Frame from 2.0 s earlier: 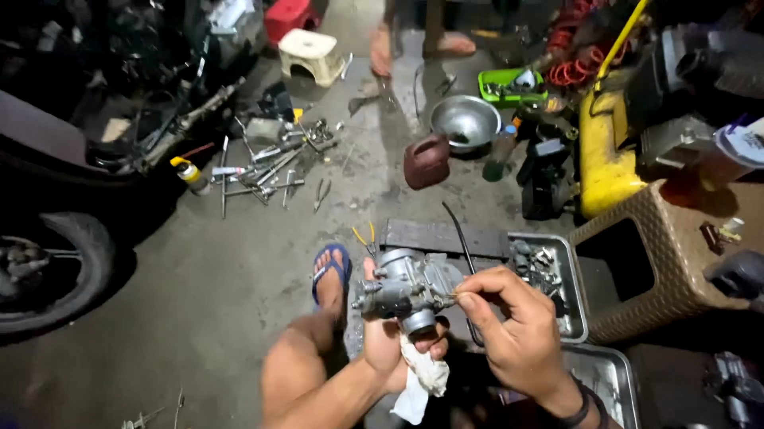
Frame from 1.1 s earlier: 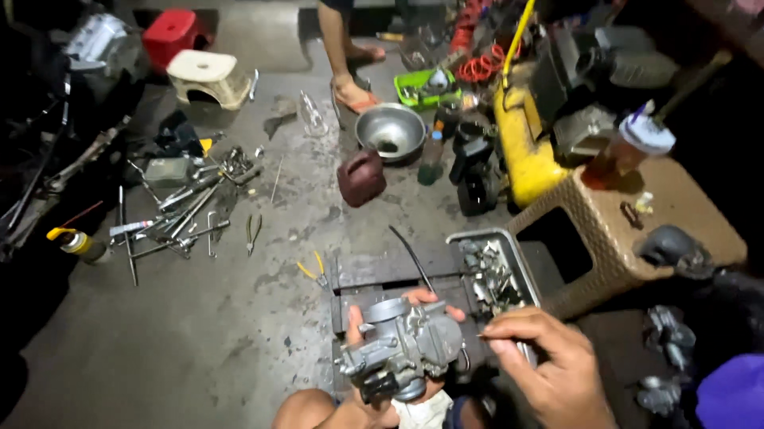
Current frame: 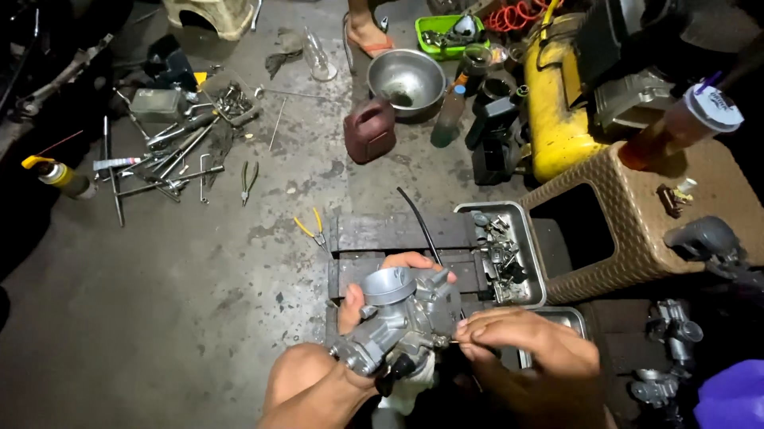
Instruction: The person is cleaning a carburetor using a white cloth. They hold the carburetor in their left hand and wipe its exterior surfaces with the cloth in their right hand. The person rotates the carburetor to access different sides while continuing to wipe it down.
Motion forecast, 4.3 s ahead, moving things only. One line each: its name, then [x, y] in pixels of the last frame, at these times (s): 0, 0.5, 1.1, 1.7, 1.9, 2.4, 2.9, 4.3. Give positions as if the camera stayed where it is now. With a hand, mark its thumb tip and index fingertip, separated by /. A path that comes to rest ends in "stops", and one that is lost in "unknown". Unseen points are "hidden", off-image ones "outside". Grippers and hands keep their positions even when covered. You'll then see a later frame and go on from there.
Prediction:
silver metal carburetor: [400, 322] [387, 320] [360, 342] [335, 355] [335, 353] [321, 344] [336, 316] [354, 323]
white cloth: [412, 384] [400, 388] [368, 421] outside outside outside [360, 400] [371, 404]
left hand: [353, 283]/[426, 267] [347, 280]/[413, 268] [321, 298]/[381, 289] [292, 313]/[358, 307] [289, 311]/[354, 305] [267, 311]/[331, 290] [287, 281]/[353, 273] [311, 291]/[365, 277]
right hand: [460, 347]/[472, 342] [448, 358]/[435, 349] [415, 392]/[401, 387] [401, 396]/[382, 380] outside/[367, 404] [416, 383]/[389, 369] [447, 327]/[433, 333] [439, 310]/[428, 282]

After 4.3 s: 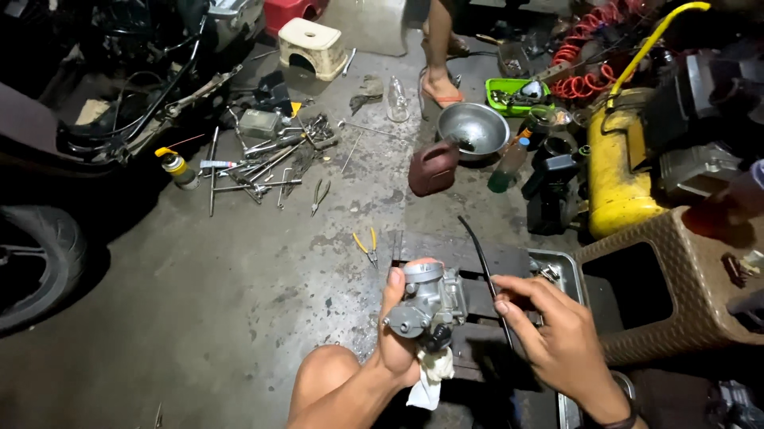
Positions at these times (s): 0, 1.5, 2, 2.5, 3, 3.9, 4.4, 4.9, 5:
silver metal carburetor: [425, 305] [534, 316] [538, 314] [546, 313] [554, 318] [542, 310] [555, 297] stops
white cloth: [431, 377] hidden hidden [358, 375] [357, 382] [434, 348] [456, 312] stops
right hand: [502, 306]/[494, 282] [566, 275]/[561, 281] [572, 276]/[566, 281] [580, 276]/[572, 278] [586, 281]/[578, 282] [569, 276]/[565, 278] [585, 269]/[580, 270] stops

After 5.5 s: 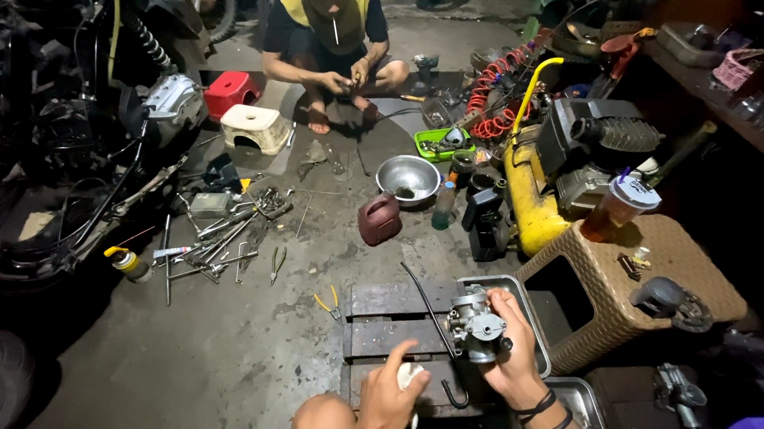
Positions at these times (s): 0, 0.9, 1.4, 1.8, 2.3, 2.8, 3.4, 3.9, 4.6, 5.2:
white cloth: [409, 379] [413, 376] [420, 381] [421, 378] [421, 378] [418, 376] [405, 370] [412, 353] [422, 374] [407, 373]
left hand: [419, 367]/[417, 345] [402, 370]/[413, 369] [410, 373]/[416, 377] [410, 375]/[416, 378] [412, 377]/[415, 380] [420, 376]/[412, 378] [416, 363]/[416, 340] [415, 371]/[430, 359] [407, 370]/[421, 343] [402, 377]/[411, 349]

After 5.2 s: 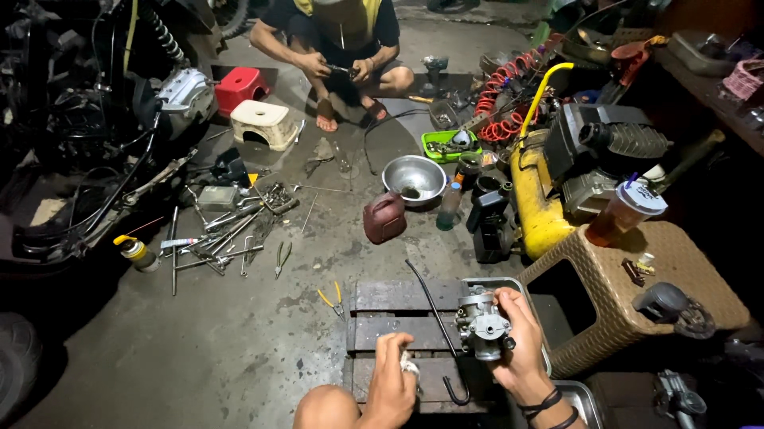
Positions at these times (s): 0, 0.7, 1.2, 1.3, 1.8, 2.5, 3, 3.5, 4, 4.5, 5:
silver metal carburetor: [483, 325] [483, 325] [484, 326] [484, 326] [483, 326] [482, 327] [483, 329] [485, 331] [448, 347] [428, 365] [428, 367]
white cloth: [409, 367] [424, 370] [423, 369] [423, 369] [421, 351] [420, 365] [420, 351] [415, 379] [407, 353] [411, 316] [416, 325]
left hand: [404, 371]/[414, 344] [420, 361]/[428, 355] [420, 360]/[427, 354] [420, 361]/[426, 354] [417, 363]/[419, 340] [419, 360]/[420, 334] [408, 375]/[430, 337] [425, 365]/[415, 386] [415, 359]/[410, 343] [394, 336]/[407, 310] [427, 396]/[407, 329]
right hand: [503, 295]/[499, 295] [504, 295]/[499, 296] [504, 295]/[499, 296] [504, 295]/[499, 295] [503, 296]/[498, 296] [502, 296]/[497, 297] [504, 297]/[498, 298] [504, 299]/[497, 300] [469, 306]/[462, 308] [448, 322]/[442, 324] [439, 324]/[432, 330]

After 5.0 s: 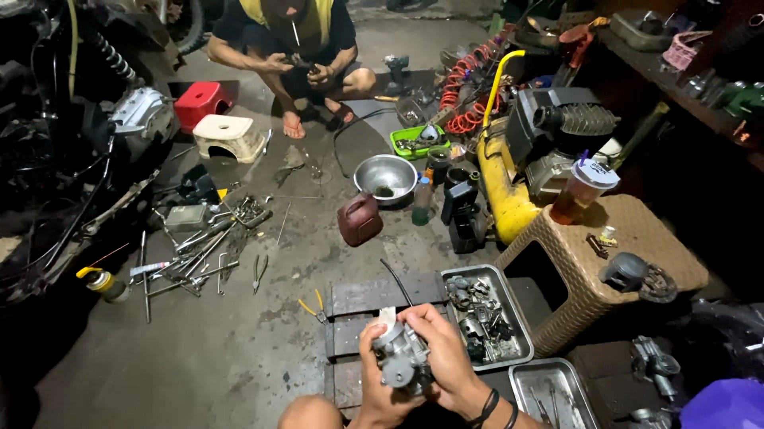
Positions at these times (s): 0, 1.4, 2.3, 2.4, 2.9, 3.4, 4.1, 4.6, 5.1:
silver metal carburetor: [401, 359] [357, 338] [358, 342] [366, 341] [382, 360] [384, 377] [375, 362] [385, 367] [384, 363]
white cloth: [387, 318] hidden hidden hidden hidden hidden [399, 409] [407, 419] [405, 415]
left hand: [402, 387]/[380, 323] [328, 351]/[369, 317] [327, 346]/[377, 316] [337, 348]/[382, 321] [351, 362]/[398, 340] [365, 387]/[370, 418] [338, 364]/[403, 350] [348, 367]/[413, 357] [351, 363]/[409, 354]
right hand: [408, 315]/[403, 321] [375, 342]/[382, 345] [428, 346]/[424, 347] [430, 335]/[425, 337] [420, 307]/[413, 308] [425, 300]/[415, 301] [414, 281]/[406, 279] [401, 285]/[394, 283] [409, 285]/[402, 282]

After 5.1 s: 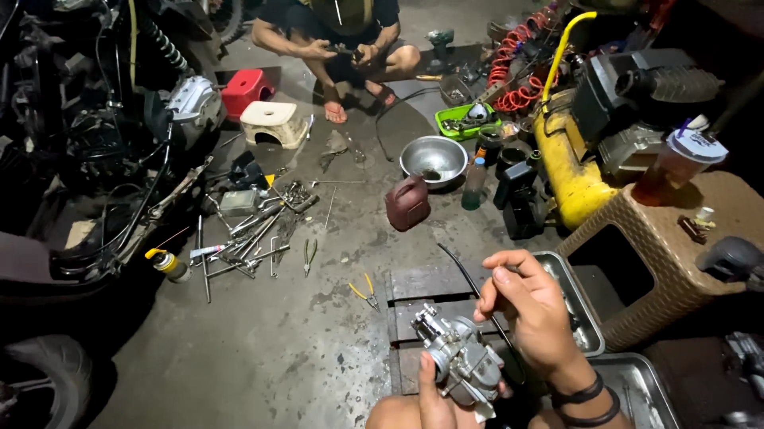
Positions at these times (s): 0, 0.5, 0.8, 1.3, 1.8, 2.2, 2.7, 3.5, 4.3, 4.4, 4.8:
white cloth: [483, 411] [482, 404] [489, 409] [491, 410] [485, 408] [471, 400] hidden hidden hidden hidden hidden
small thin metal screw: hidden hidden hidden hidden hidden [502, 298] [497, 341] [471, 365] hidden hidden hidden
left hand: [422, 354]/[483, 347] [422, 347]/[475, 338] [429, 347]/[474, 333] [431, 345]/[477, 333] [427, 348]/[461, 326] [423, 349]/[466, 322] [443, 370]/[454, 352] [425, 366]/[460, 348] [436, 367]/[462, 356] stops
right hand: [498, 272]/[487, 269] [510, 271]/[500, 268] [537, 272]/[526, 269] [544, 275]/[532, 273] [537, 278]/[524, 276] [511, 303]/[501, 293] [508, 346]/[500, 337] [483, 370]/[478, 362] [486, 369]/[483, 363] stops

